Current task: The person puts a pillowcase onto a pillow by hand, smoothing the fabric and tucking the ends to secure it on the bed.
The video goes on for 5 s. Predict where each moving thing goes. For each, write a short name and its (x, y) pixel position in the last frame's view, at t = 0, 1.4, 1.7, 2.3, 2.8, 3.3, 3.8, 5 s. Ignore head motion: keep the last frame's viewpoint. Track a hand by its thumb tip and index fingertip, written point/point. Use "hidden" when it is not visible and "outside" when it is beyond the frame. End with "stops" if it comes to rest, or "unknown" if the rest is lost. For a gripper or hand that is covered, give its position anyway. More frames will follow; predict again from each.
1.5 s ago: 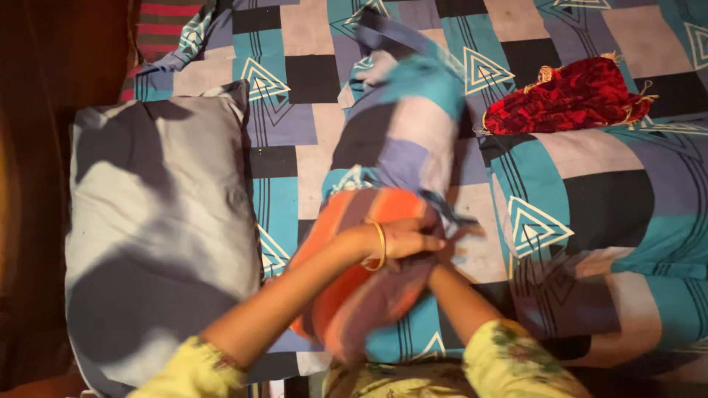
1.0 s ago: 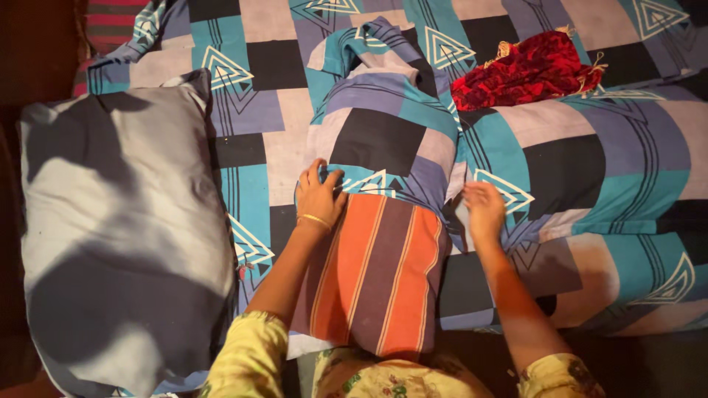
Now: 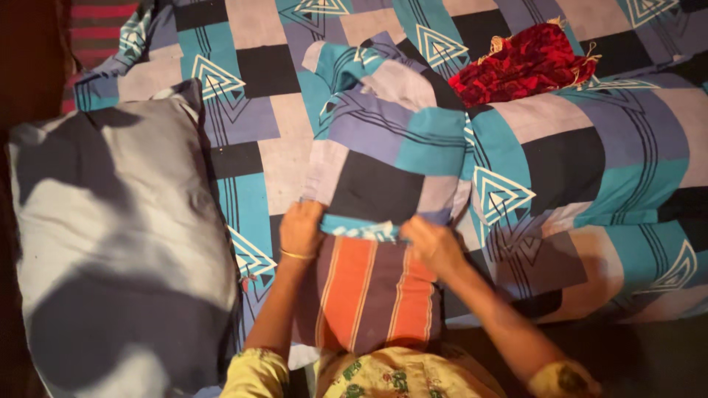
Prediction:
orange striped pillow: (371, 290) (365, 297) (362, 297) (356, 294) (369, 304) (359, 299) (357, 292) (356, 290)
blue checked pillowcase: (385, 149) (382, 159) (384, 161) (374, 162) (375, 174) stops
left hand: (316, 221)/(318, 209) (324, 162)/(311, 167) (318, 182)/(309, 188) (308, 193)/(302, 204) (298, 183)/(298, 191) (303, 172)/(295, 171) (307, 149)/(305, 150) (333, 153)/(329, 148)
right hand: (416, 238)/(408, 233) (429, 178)/(438, 188) (446, 188)/(455, 195) (438, 204)/(436, 205) (450, 196)/(451, 198) (452, 190)/(454, 179) (441, 155)/(443, 153) (426, 193)/(437, 193)

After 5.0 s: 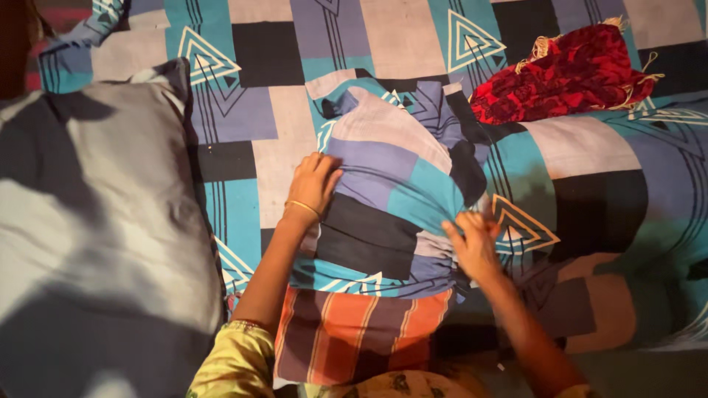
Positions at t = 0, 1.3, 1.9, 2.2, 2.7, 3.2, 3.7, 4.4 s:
blue checked pillowcase: (387, 193) (384, 185) (380, 194) (375, 197) (378, 195) (375, 194) (372, 194) (367, 193)
left hand: (341, 173)/(337, 165) (306, 151)/(297, 157) (301, 192)/(301, 205) (296, 188)/(288, 187) (308, 155)/(309, 156) (303, 177)/(303, 183) (301, 165)/(301, 178) (289, 195)/(290, 206)
right hand: (443, 224)/(455, 225) (460, 192)/(461, 196) (452, 236)/(453, 239) (456, 221)/(458, 216) (438, 174)/(441, 169) (425, 186)/(423, 187) (409, 213)/(411, 216) (443, 177)/(451, 165)

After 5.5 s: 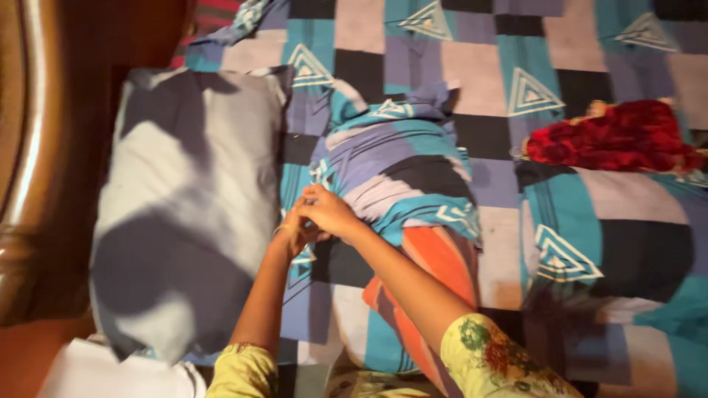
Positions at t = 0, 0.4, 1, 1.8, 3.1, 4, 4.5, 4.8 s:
orange striped pillow: (437, 271) (437, 298) (387, 277) (393, 307) (399, 278) (393, 293) (401, 306) (399, 309)
blue checked pillowcase: (396, 166) (396, 169) (401, 160) (397, 183) (391, 168) (396, 181) (400, 187) (397, 192)
left hand: (302, 201)/(314, 204) (366, 191)/(339, 192) (330, 181)/(327, 170) (349, 166)/(343, 156) (370, 216)/(354, 209) (332, 177)/(326, 193) (314, 168)/(313, 183) (325, 195)/(326, 211)
right hand: (300, 208)/(304, 194) (493, 145)/(486, 141) (471, 183)/(471, 183) (447, 157)/(458, 151) (418, 168)/(430, 175) (419, 202)/(442, 207) (476, 172)/(474, 181) (466, 189)/(467, 194)

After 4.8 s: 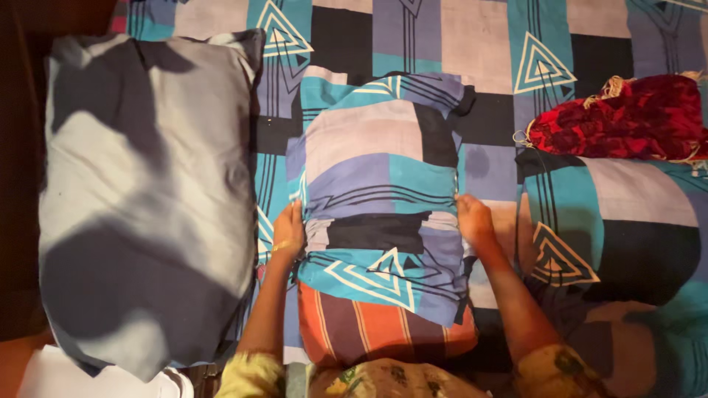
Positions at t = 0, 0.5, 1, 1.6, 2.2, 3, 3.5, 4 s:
blue checked pillowcase: (382, 197) (380, 203) (380, 203) (381, 201) (378, 200) (376, 206) (379, 212) (375, 218)
left hand: (298, 202)/(300, 216) (294, 208)/(285, 207) (334, 184)/(330, 183) (334, 167)/(329, 166) (354, 233)/(339, 231) (306, 219)/(303, 210) (305, 219)/(305, 210) (312, 258)/(310, 256)
right hand: (458, 195)/(459, 199) (466, 215)/(466, 209) (422, 182)/(424, 179) (423, 168)/(426, 165) (434, 218)/(438, 211) (439, 187)/(441, 183) (434, 220)/(438, 226) (435, 221)/(447, 232)

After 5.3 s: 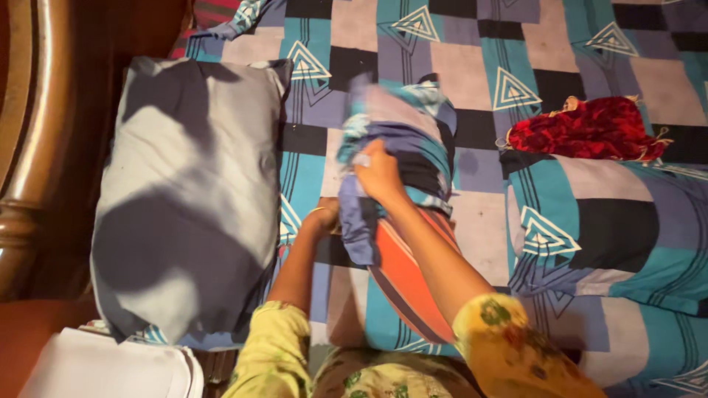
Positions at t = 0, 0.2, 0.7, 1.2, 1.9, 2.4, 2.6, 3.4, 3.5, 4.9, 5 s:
orange striped pillow: (407, 276) (374, 273) (351, 287) (422, 295) (418, 277) (420, 264) (423, 264) (419, 288) (415, 289) stops
blue checked pillowcase: (398, 155) (378, 159) (368, 160) (396, 176) (392, 169) (392, 161) (394, 160) (386, 178) stops
left hand: (348, 199)/(351, 207) (300, 195)/(311, 202) (328, 210)/(286, 186) (364, 231)/(335, 216) (343, 171)/(339, 175) (359, 193)/(350, 189) (349, 190)/(345, 179) (324, 184)/(315, 198) (322, 184)/(319, 199) (311, 202)/(320, 215) (307, 198)/(305, 202)
right hand: (354, 165)/(370, 154) (287, 194)/(291, 182) (401, 211)/(426, 221) (454, 202)/(456, 212) (417, 159)/(423, 152) (423, 181)/(431, 180) (413, 194)/(422, 190) (406, 158)/(409, 152) (367, 159)/(369, 145) (333, 174)/(335, 154) (331, 178)/(333, 150)

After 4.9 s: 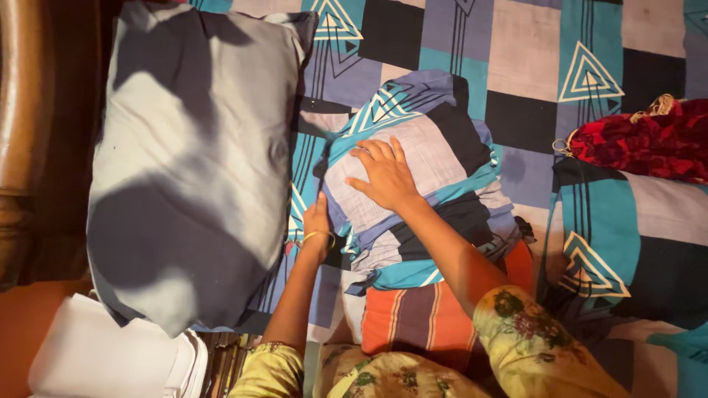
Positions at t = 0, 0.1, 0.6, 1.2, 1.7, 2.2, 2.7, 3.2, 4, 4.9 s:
orange striped pillow: (426, 318) (425, 317) (428, 326) (423, 314) (437, 314) (440, 320) (445, 317) (436, 317) (441, 342) (441, 380)
blue checked pillowcase: (415, 186) (413, 185) (405, 189) (408, 181) (408, 181) (413, 185) (414, 183) (406, 185) (415, 196) (412, 243)
left hand: (320, 195)/(328, 208) (315, 190)/(313, 191) (321, 182)/(333, 199) (332, 179)/(313, 177) (350, 177)/(346, 178) (346, 182)/(347, 178) (351, 198)/(349, 196) (333, 197)/(330, 210) (428, 280)/(418, 242) (421, 336)/(412, 327)
right hand: (349, 180)/(354, 153) (346, 184)/(352, 147) (349, 143)/(371, 152) (412, 124)/(421, 110) (481, 169)/(482, 167) (478, 174)/(478, 177) (486, 174)/(487, 182) (488, 185)/(492, 202) (443, 287)/(459, 242) (470, 289)/(458, 276)

